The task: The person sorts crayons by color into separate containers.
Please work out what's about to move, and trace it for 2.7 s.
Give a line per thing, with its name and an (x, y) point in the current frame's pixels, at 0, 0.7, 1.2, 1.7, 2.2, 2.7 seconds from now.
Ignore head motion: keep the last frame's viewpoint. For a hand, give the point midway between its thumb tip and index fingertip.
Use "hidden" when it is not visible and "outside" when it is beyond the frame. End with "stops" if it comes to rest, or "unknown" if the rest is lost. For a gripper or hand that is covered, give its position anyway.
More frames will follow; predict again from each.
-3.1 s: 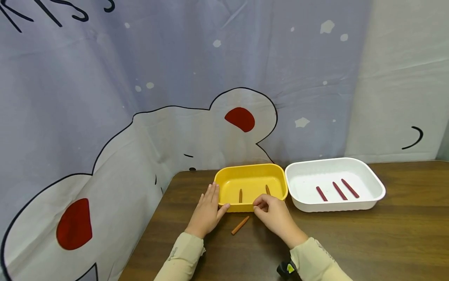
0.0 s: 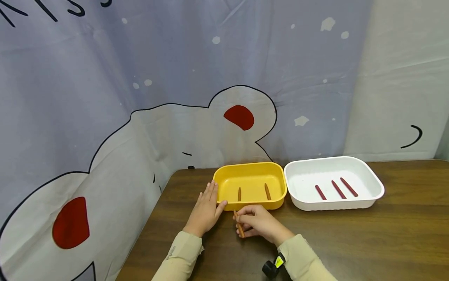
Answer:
orange crayon: (239, 224) (245, 211) (252, 193) (254, 183) (253, 188) (255, 196)
right hand: (233, 216) (240, 204) (247, 187) (249, 178) (249, 184) (252, 185)

